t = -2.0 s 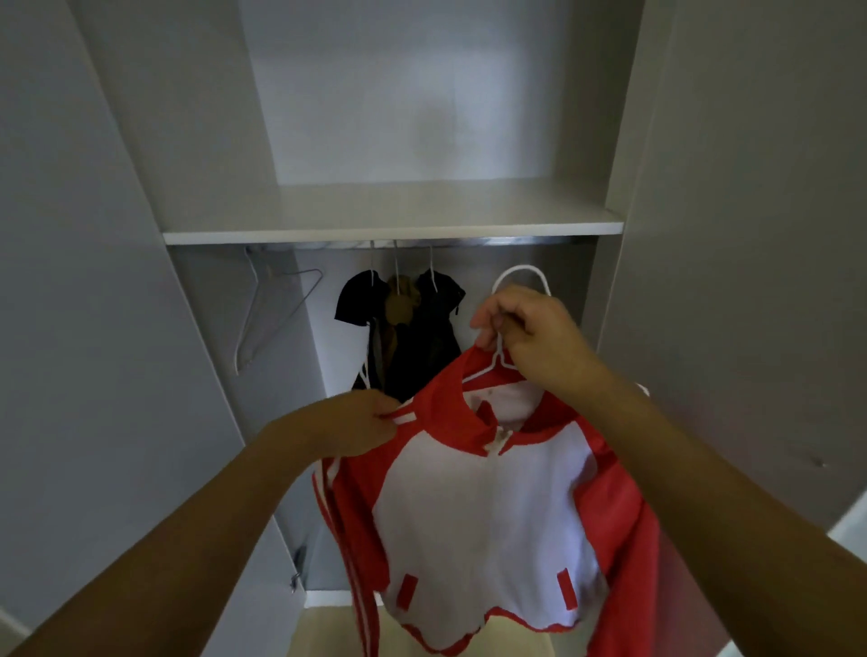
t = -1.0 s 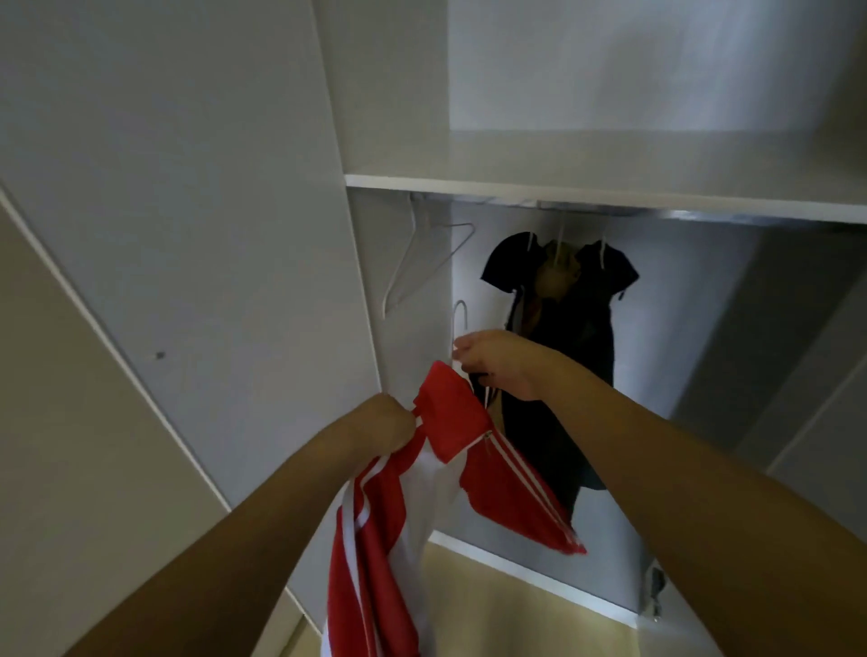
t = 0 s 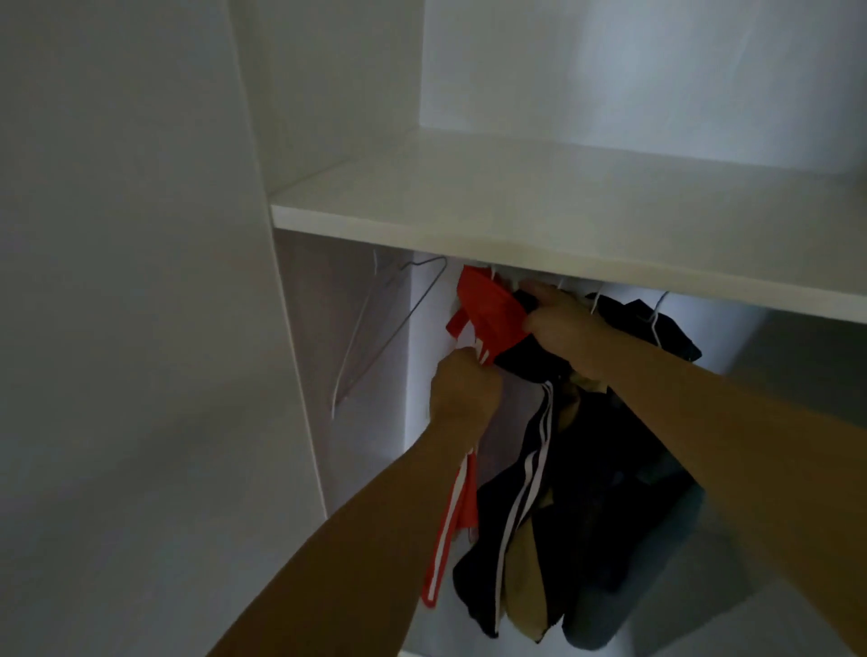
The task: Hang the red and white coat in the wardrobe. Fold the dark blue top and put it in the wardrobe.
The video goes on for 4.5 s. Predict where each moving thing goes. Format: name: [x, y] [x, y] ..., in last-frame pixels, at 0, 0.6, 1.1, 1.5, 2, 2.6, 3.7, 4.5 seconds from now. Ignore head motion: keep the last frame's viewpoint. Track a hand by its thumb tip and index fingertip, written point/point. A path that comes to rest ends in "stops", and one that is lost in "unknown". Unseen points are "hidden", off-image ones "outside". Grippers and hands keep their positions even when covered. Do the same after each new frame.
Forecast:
red and white coat: [485, 431] [520, 480] [562, 510] [562, 510] hidden hidden hidden hidden
white clothes hanger: [493, 275] [527, 289] hidden hidden hidden hidden hidden hidden
left hand: [471, 373]/[479, 383] [525, 397]/[511, 374] outside/[833, 572] outside unknown
right hand: [531, 322]/[519, 286] [635, 407]/[615, 384] outside unknown

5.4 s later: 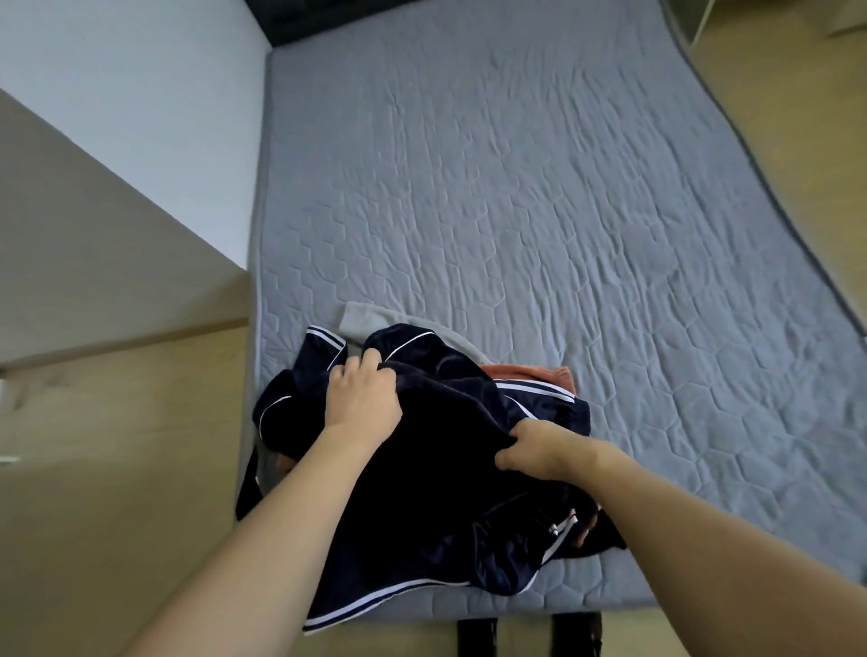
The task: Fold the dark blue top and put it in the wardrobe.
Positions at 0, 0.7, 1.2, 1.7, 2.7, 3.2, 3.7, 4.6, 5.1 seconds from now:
dark blue velvet top: [427, 447] [454, 389] [650, 360] outside [736, 373] [669, 380] [640, 363] [644, 328] [675, 370]
left hand: [388, 386]/[388, 378] [389, 379]/[389, 355] unknown
right hand: [494, 458]/[498, 455] [439, 192]/[420, 250] outside outside outside [768, 310]/[780, 286] [721, 286]/[734, 250] [693, 267]/[691, 246] [808, 357]/[810, 353]

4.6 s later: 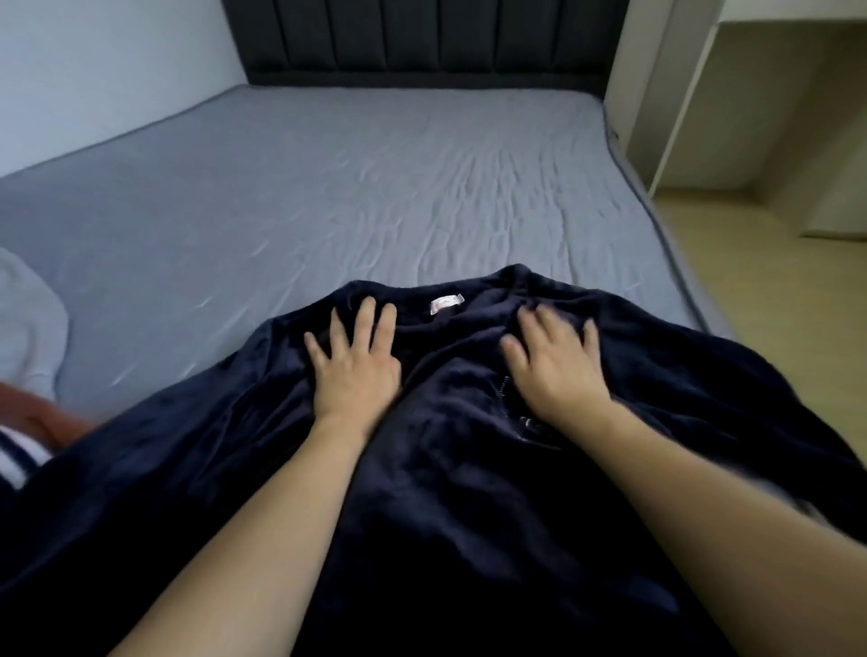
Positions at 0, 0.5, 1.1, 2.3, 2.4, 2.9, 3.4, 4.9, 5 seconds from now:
dark blue velvet top: [461, 474] outside outside outside [261, 630] [161, 636] [186, 650] [427, 624] [470, 608]
left hand: [387, 364]/[382, 315] outside outside outside outside outside outside [302, 533]/[327, 465] [447, 513]/[463, 445]
right hand: [507, 341]/[521, 311] [697, 642]/[716, 635] outside [175, 410]/[215, 358] [148, 412]/[161, 347] [137, 364]/[166, 329] [7, 501]/[48, 390] [533, 472]/[570, 418] [649, 464]/[688, 432]

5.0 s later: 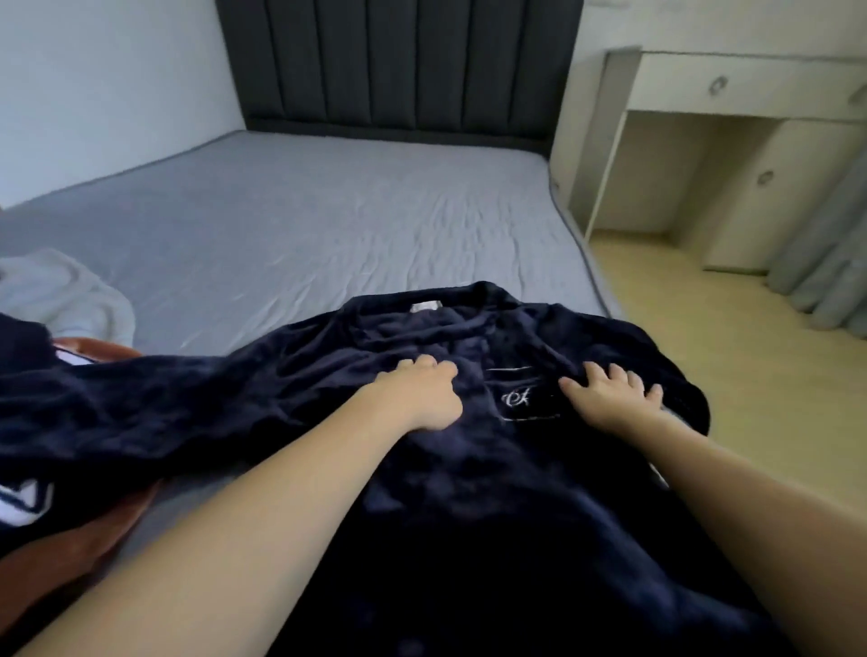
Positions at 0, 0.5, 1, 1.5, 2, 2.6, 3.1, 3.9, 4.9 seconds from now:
dark blue velvet top: [454, 474] [439, 417] [524, 407] [456, 419] [451, 392] [425, 406] [430, 458] [369, 486] [309, 473]
left hand: [440, 396]/[448, 368] [614, 395]/[599, 367] [603, 408]/[618, 414] [538, 318]/[534, 307] [529, 295]/[507, 281] [312, 276]/[307, 258] [359, 361]/[346, 375] [37, 424]/outside outside
right hand: [563, 378]/[589, 366] [677, 404]/[673, 433] [721, 323]/[732, 323] [612, 327]/[612, 339] [600, 271]/[623, 257] [486, 283]/[483, 273] [557, 361]/[551, 354] [238, 355]/[251, 327] [188, 371]/[170, 376]

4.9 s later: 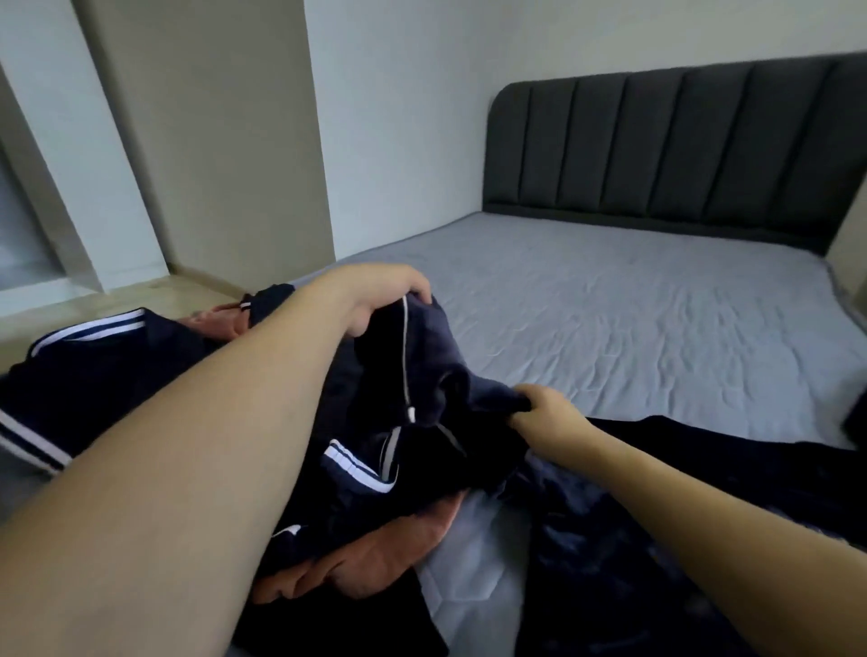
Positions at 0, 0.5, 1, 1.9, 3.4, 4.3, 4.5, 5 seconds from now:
dark blue velvet top: [643, 555] [797, 612] [742, 606] [718, 583] [726, 594] [717, 576] [704, 579] [724, 582]
left hand: [428, 311]/[420, 321] [759, 379]/[744, 384] [589, 439]/[519, 422] [726, 459]/[705, 419] [572, 433]/[560, 427] [544, 450]/[527, 427] [534, 443]/[515, 429] [603, 420]/[575, 386]
right hand: [517, 418]/[506, 418] outside outside outside [825, 535]/[814, 448] [807, 383]/[813, 404] [817, 395]/[803, 411] outside/[839, 425]

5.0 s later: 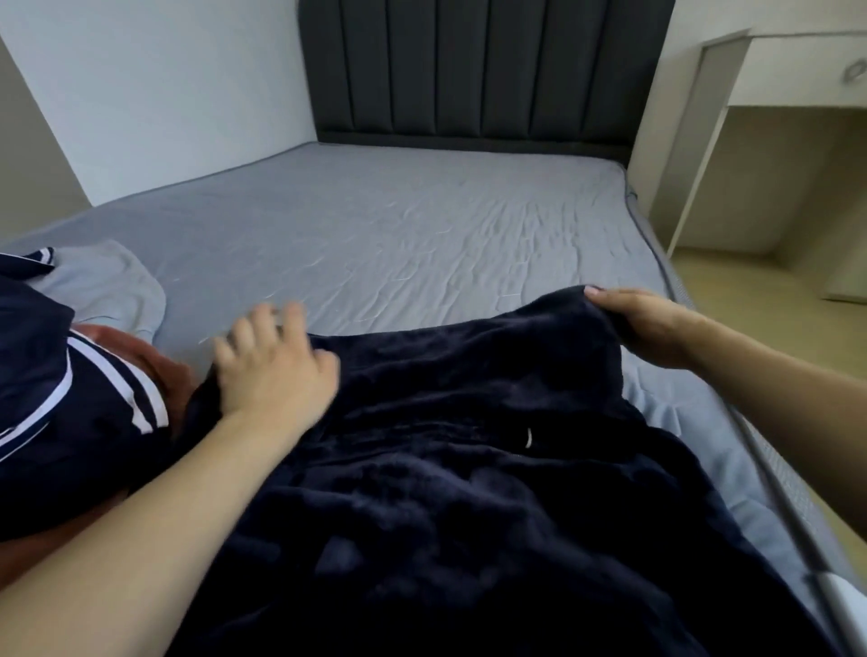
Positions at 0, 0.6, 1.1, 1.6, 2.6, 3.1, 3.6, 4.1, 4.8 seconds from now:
dark blue velvet top: [447, 501] [450, 515] [434, 517] [439, 515] [456, 529] [473, 618] [481, 489] [457, 405] [424, 383]
left hand: [317, 352]/[288, 317] [556, 425]/[555, 416] [352, 392]/[327, 359] [280, 354]/[238, 368] [434, 500]/[389, 441] outside [269, 510]/[292, 506] [287, 313]/[287, 306] [253, 287]/[238, 276]
right hand: [580, 294]/[566, 313] [574, 332]/[603, 338] [506, 368]/[518, 351] [547, 356]/[572, 365] [494, 467]/[503, 420] outside [673, 529]/[652, 490] [640, 299]/[627, 285] [560, 293]/[595, 307]

